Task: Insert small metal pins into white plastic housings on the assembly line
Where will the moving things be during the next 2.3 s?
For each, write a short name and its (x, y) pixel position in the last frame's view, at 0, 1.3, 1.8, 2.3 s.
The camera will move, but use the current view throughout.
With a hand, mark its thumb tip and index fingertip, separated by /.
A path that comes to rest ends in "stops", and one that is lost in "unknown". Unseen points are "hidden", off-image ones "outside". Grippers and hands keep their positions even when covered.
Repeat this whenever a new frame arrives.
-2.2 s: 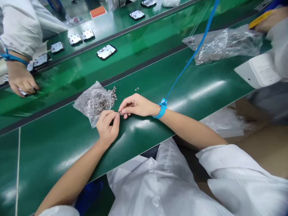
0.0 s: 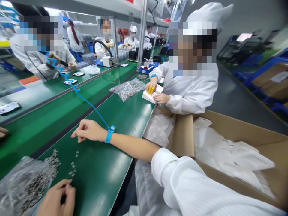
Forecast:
right hand: (71, 137)/(79, 133) (79, 137)/(77, 134) (79, 132)/(80, 132) unknown

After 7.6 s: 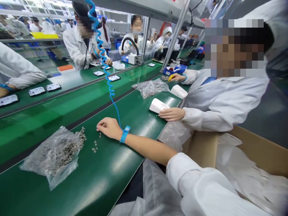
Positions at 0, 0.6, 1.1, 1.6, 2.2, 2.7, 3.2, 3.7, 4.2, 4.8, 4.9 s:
white plastic housing: (158, 107) (152, 115) (119, 150) (121, 151) (122, 149) (122, 148) (122, 148) (122, 149) (125, 147) (130, 153) (129, 153)
right hand: (96, 127)/(97, 129) (147, 120)/(145, 120) (125, 142)/(124, 144) (121, 140)/(121, 141) (123, 140)/(122, 142) (124, 140)/(121, 144) (123, 141)/(122, 145) (125, 139)/(124, 141) (131, 136)/(129, 136) (131, 145)/(128, 147) (132, 142)/(129, 144)

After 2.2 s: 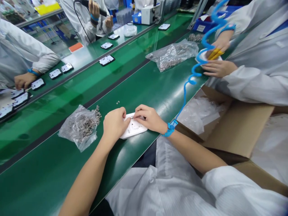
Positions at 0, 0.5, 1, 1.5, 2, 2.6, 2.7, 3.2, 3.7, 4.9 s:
white plastic housing: (133, 126) (133, 125) (134, 125) (134, 126) (137, 124) (140, 132) (140, 131) (134, 126) (137, 125) (138, 123)
left hand: (128, 118)/(123, 119) (128, 118)/(123, 117) (127, 119)/(124, 118) (128, 119)/(124, 118) (127, 113)/(133, 108) (140, 122)/(148, 113) (138, 122)/(144, 115) (127, 116)/(130, 117) (131, 117)/(129, 118) (133, 117)/(130, 118)
right hand: (134, 118)/(133, 120) (135, 118)/(132, 121) (135, 118)/(134, 122) (137, 117)/(135, 118) (142, 113)/(140, 113) (141, 123)/(138, 124) (143, 119)/(140, 122) (137, 116)/(137, 118) (137, 116)/(138, 115) (142, 118)/(138, 119)

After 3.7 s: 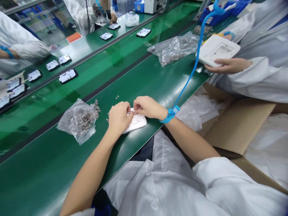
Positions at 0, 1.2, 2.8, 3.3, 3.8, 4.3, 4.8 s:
white plastic housing: (135, 121) (136, 119) (70, 179) (6, 205) (6, 205) hidden hidden
white plastic housing: (219, 51) (219, 51) (219, 51) (219, 51) (219, 51) (138, 120) (138, 131)
left hand: (129, 112)/(128, 113) (132, 112)/(129, 113) (62, 170)/(59, 177) (74, 136)/(76, 143) (139, 122)/(139, 123) (126, 113)/(127, 114) (132, 121)/(132, 119)

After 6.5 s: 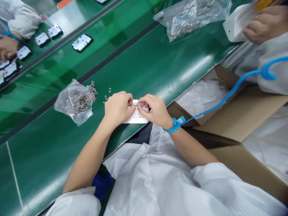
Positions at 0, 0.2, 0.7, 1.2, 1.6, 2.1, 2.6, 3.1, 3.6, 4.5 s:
white plastic housing: (136, 113) (135, 112) (133, 118) (138, 116) (134, 115) (134, 115) (134, 116) (134, 116) (133, 117) (131, 119)
left hand: (130, 105)/(129, 107) (129, 105)/(129, 107) (129, 115)/(124, 116) (127, 112)/(124, 111) (128, 111)/(123, 111) (128, 112)/(123, 110) (130, 113)/(123, 110) (129, 113)/(123, 110) (127, 109)/(123, 112) (129, 110)/(123, 112)
right hand: (140, 106)/(138, 107) (141, 106)/(139, 106) (114, 89)/(111, 89) (105, 95)/(104, 96) (108, 84)/(110, 86) (139, 102)/(136, 105) (136, 106)/(134, 110) (136, 106)/(135, 109) (139, 109)/(133, 111) (139, 113)/(133, 113)

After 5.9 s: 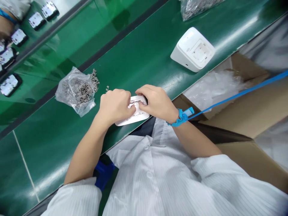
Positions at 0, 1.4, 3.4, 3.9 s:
white plastic housing: (134, 111) (45, 157) hidden hidden
white plastic housing: (193, 50) (193, 50) (132, 110) (123, 112)
left hand: (130, 105)/(126, 104) (39, 150)/(39, 155) (162, 118)/(141, 107) (143, 123)/(133, 120)
right hand: (143, 101)/(136, 97) (153, 90)/(152, 78) unknown

